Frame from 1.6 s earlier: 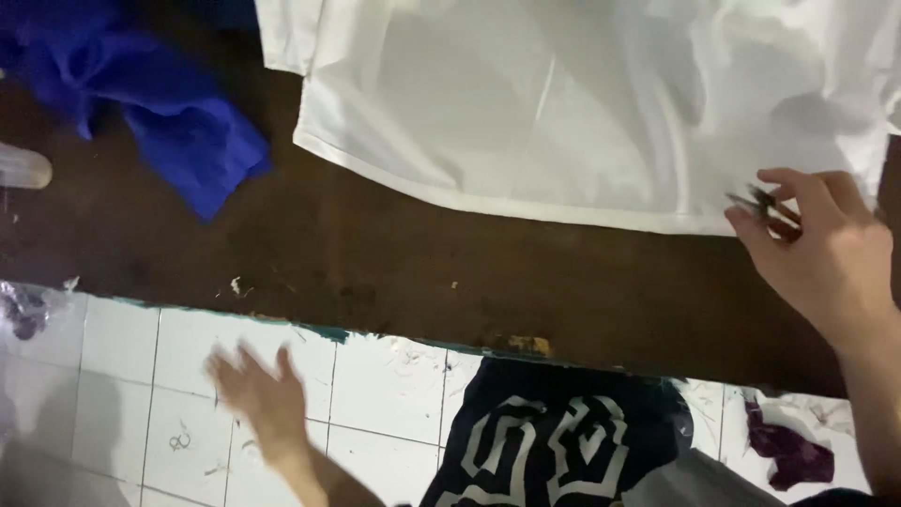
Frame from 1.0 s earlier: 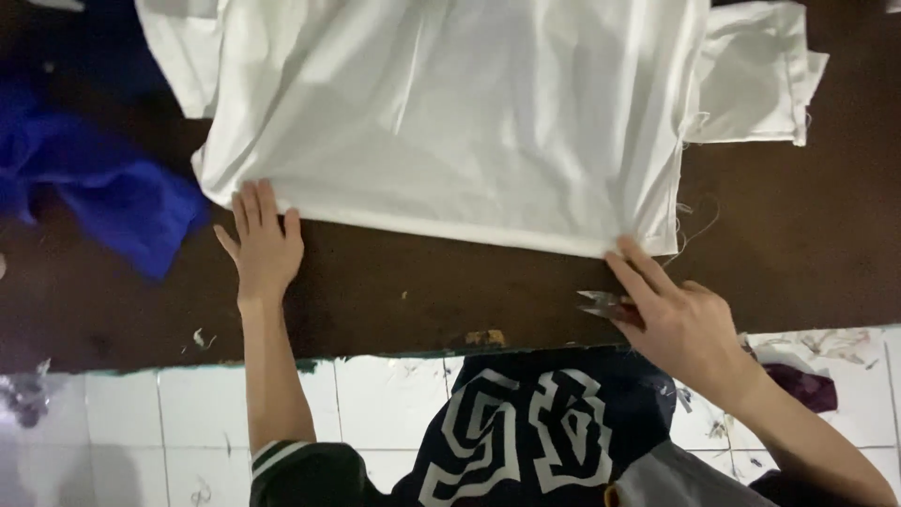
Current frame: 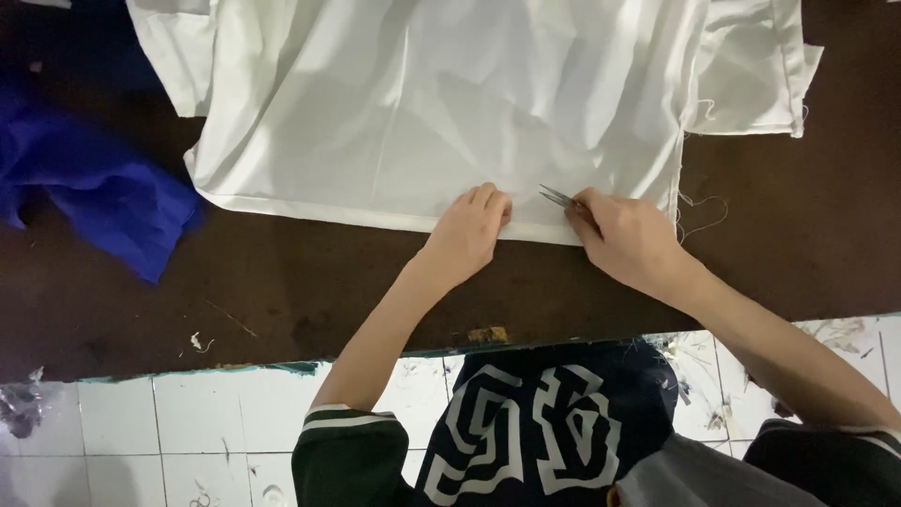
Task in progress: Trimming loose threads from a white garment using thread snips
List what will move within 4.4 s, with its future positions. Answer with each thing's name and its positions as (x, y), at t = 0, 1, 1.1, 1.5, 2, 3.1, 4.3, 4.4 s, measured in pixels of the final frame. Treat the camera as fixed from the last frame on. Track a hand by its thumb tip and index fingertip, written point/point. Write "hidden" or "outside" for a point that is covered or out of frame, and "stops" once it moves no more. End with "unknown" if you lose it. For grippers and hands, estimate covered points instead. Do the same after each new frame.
thread snips: (567, 201) (549, 220) (560, 210) (577, 206) (576, 209) (668, 210) (615, 233) (616, 235)
left hand: (502, 217)/(500, 222) (502, 212)/(498, 217) (502, 216)/(501, 216) (504, 223)/(497, 225) (500, 216)/(492, 222) (575, 317)/(572, 266) (585, 219)/(588, 225) (585, 220)/(587, 224)
right hand: (578, 218)/(578, 209) (542, 229)/(558, 233) (555, 224)/(572, 225) (573, 219)/(589, 215) (572, 223)/(586, 219) (663, 226)/(670, 211) (622, 251)/(629, 229) (618, 249)/(625, 230)

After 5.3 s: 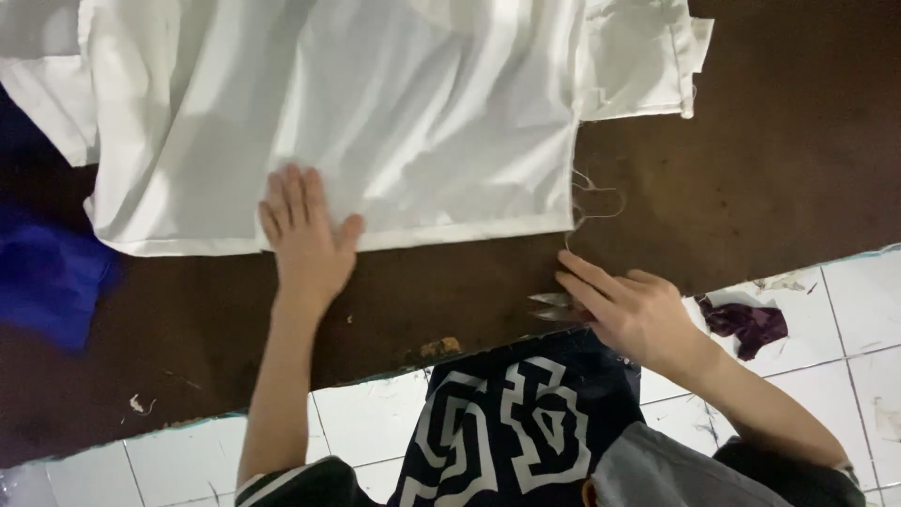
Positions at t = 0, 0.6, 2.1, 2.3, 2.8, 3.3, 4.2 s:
white garment: (335, 110) (317, 123) (295, 103) (288, 105) (297, 112) (311, 130) (299, 114)
thread snips: (563, 307) (578, 309) (667, 69) (675, 151) (584, 130) (570, 256) (542, 140)
left hand: (361, 217)/(313, 169) (297, 218)/(260, 173) (441, 174)/(465, 146) (446, 196)/(432, 211) (474, 264)/(466, 237) (416, 264)/(400, 232) (429, 184)/(441, 180)
right hand: (583, 298)/(567, 283) (606, 307)/(570, 274) (680, 103)/(694, 95) (664, 146)/(668, 152) (594, 137)/(598, 112) (584, 253)/(572, 231) (542, 153)/(540, 145)

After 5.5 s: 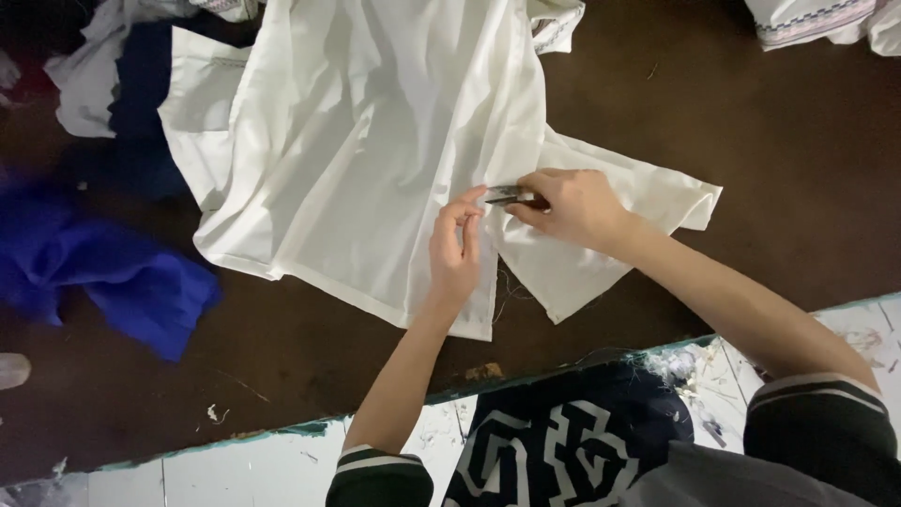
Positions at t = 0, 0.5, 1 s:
thread snips: (514, 196) (541, 161) (533, 179)
left hand: (472, 212)/(480, 216) (491, 196)/(488, 185) (469, 188)/(469, 186)
right hand: (515, 208)/(522, 189) (534, 169)/(538, 171) (525, 191)/(530, 177)

